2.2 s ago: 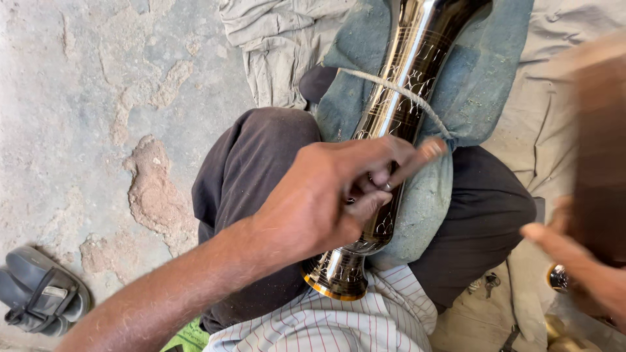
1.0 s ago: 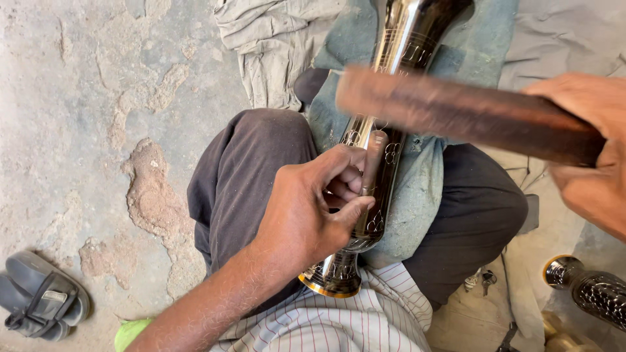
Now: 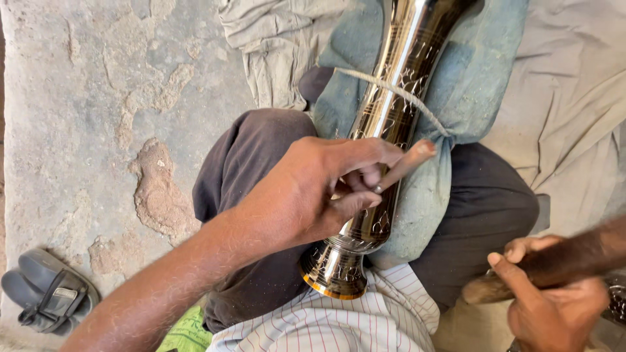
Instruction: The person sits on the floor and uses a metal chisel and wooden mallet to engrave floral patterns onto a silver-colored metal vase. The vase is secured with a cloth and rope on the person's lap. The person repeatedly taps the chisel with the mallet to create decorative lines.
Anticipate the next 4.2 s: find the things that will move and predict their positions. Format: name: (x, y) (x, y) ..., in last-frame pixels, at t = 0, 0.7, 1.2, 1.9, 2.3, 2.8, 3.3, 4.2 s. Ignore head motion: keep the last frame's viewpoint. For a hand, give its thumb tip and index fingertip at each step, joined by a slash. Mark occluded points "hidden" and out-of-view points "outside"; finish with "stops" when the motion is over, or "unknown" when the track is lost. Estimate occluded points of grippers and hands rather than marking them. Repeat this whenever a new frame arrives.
metal chisel: (403, 168) (381, 159) (380, 156) (422, 196) (432, 183) (436, 198) (409, 163) (342, 169)
wooden mallet stick: (562, 262) (511, 132) (607, 83) (559, 265) (501, 232) (550, 250) (578, 188) (446, 95)
left hand: (372, 200)/(406, 152) (368, 194)/(377, 162) (370, 200)/(381, 157) (393, 215)/(428, 195) (393, 196)/(423, 185) (397, 194)/(442, 181) (378, 192)/(403, 161) (366, 193)/(346, 182)
right hand: (495, 255)/(514, 252) (549, 115)/(556, 133) (558, 139)/(569, 142) (485, 256)/(511, 249) (455, 260)/(474, 241) (489, 247)/(510, 229) (527, 180)/(561, 146) (534, 148)/(538, 115)

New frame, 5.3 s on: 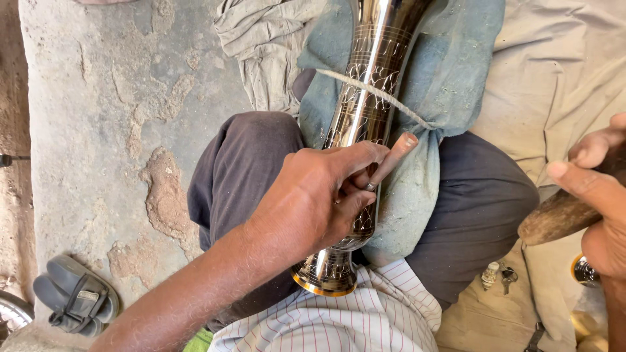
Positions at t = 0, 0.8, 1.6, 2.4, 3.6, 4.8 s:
metal chisel: (391, 161) (375, 151) (360, 152) (340, 162) (417, 185) (407, 166)
wooden mallet stick: (582, 200) (566, 140) (464, 97) (551, 74) (502, 238) (540, 252)
left hand: (372, 193)/(390, 158) (361, 191)/(373, 147) (359, 190)/(354, 157) (360, 183)/(339, 169) (378, 194)/(429, 171) (368, 183)/(407, 153)
right hand: (557, 178)/(602, 144) (513, 200)/(532, 173) (533, 137)/(517, 104) (551, 149)/(514, 100) (438, 271)/(454, 252) (529, 235)/(544, 216)

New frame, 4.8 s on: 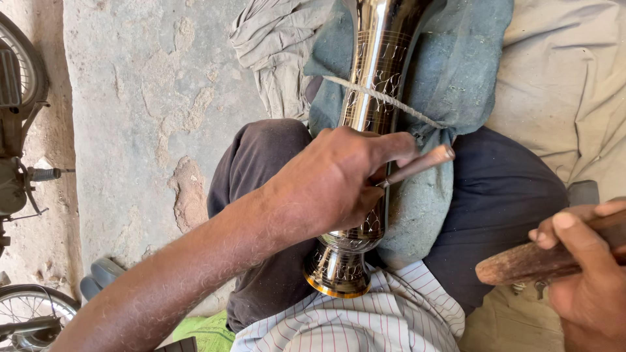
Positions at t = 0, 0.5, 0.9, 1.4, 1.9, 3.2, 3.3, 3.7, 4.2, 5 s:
metal chisel: (417, 166) (390, 129) (404, 142) (415, 155) (355, 144) (442, 198) (441, 207) (438, 226) (439, 198) (441, 206)
wooden mallet stick: (567, 252) (576, 230) (565, 190) (567, 171) (509, 59) (519, 254) (513, 269) (501, 282) (592, 287) (541, 253)
left hand: (378, 185)/(415, 153) (378, 175)/(387, 134) (378, 177)/(395, 148) (383, 184)/(414, 141) (365, 180)/(351, 152) (416, 184)/(446, 185) (415, 189)/(448, 196) (410, 209)/(442, 216) (401, 180)/(438, 180) (406, 185)/(449, 188)
right hand: (554, 234)/(571, 214) (552, 228)/(582, 204) (505, 238)/(530, 212) (543, 210)/(559, 177) (584, 117)/(576, 85) (456, 281)/(478, 266) (457, 281)/(480, 274) (455, 288)/(480, 280) (538, 266)/(545, 272) (509, 282)/(529, 267)

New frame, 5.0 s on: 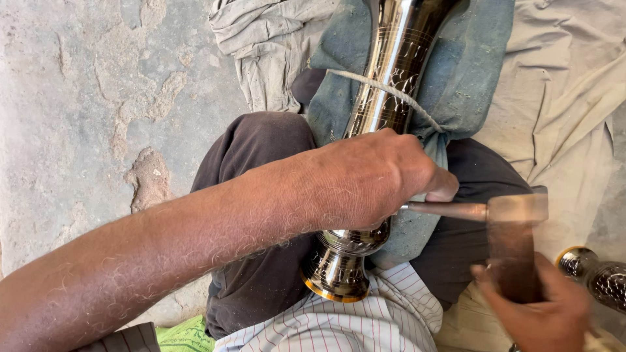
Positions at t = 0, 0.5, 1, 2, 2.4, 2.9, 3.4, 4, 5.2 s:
metal chisel: (445, 209) (391, 139) (278, 148) (430, 179) (447, 218) (440, 233) (442, 209) (407, 182) (372, 154)
wooden mallet stick: (514, 252) (495, 259) (447, 255) (441, 262) (570, 272) outside (558, 351) outside hidden
silver vase with partial floral engraving: (378, 127) (378, 127) (373, 148) (386, 144) stops
left hand: (412, 188)/(453, 192) (357, 173)/(385, 149) (322, 172)/(307, 153) (388, 200)/(427, 176) (410, 208)/(461, 203) (406, 206)/(462, 228) (402, 199)/(445, 193) (377, 198)/(407, 170) (393, 190)/(383, 169)
right hand: (483, 279)/(500, 265) (454, 272)/(477, 258) (355, 269)/(350, 244) (427, 278)/(456, 240) (480, 303)/(527, 268) (529, 314)/(545, 316) (577, 312)/(554, 320) outside/(585, 297) (421, 180)/(400, 183)

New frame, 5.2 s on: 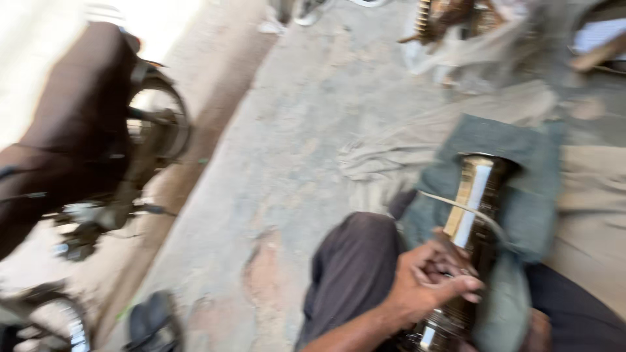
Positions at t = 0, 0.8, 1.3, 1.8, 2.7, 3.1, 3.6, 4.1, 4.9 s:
metal chisel: (454, 252) (445, 243) (434, 246) (433, 248) (389, 244) (374, 275) (357, 264) (346, 255) (504, 305)
wooden mallet stick: hidden hidden outside (533, 351) (524, 342) outside outside outside outside
left hand: (469, 281)/(462, 265) (460, 263)/(448, 263) (454, 271)/(443, 261) (453, 270)/(447, 255) (391, 243)/(404, 254) (378, 278)/(385, 288) (367, 271)/(364, 265) (360, 263)/(359, 256) (480, 314)/(495, 305)

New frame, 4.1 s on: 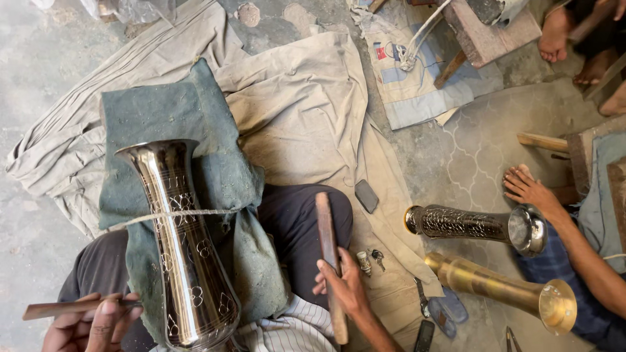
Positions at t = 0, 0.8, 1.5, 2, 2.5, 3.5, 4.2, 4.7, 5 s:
metal chisel: (73, 307) (232, 249) (264, 261) (244, 251) (260, 280) (269, 278) (250, 257) (225, 242) (207, 244)
wooden mallet stick: (331, 266) (349, 262) (341, 274) (327, 247) (334, 292) (353, 299) (347, 245) (315, 213) (301, 206)
left hand: (103, 300)/(99, 291) (219, 273)/(225, 254) (237, 265)/(268, 247) (221, 269)/(242, 238) (242, 270)/(267, 265) (238, 278)/(269, 273) (223, 254)/(251, 244) (207, 273)/(216, 246) (201, 277)/(198, 253)
right hand: (312, 253)/(318, 241) (317, 304)/(324, 285) (326, 305)/(330, 287) (326, 284)/(326, 258) (324, 306)/(328, 298) (323, 309)/(330, 298) (326, 279)/(332, 266) (334, 236)/(328, 212) (345, 216)/(323, 197)

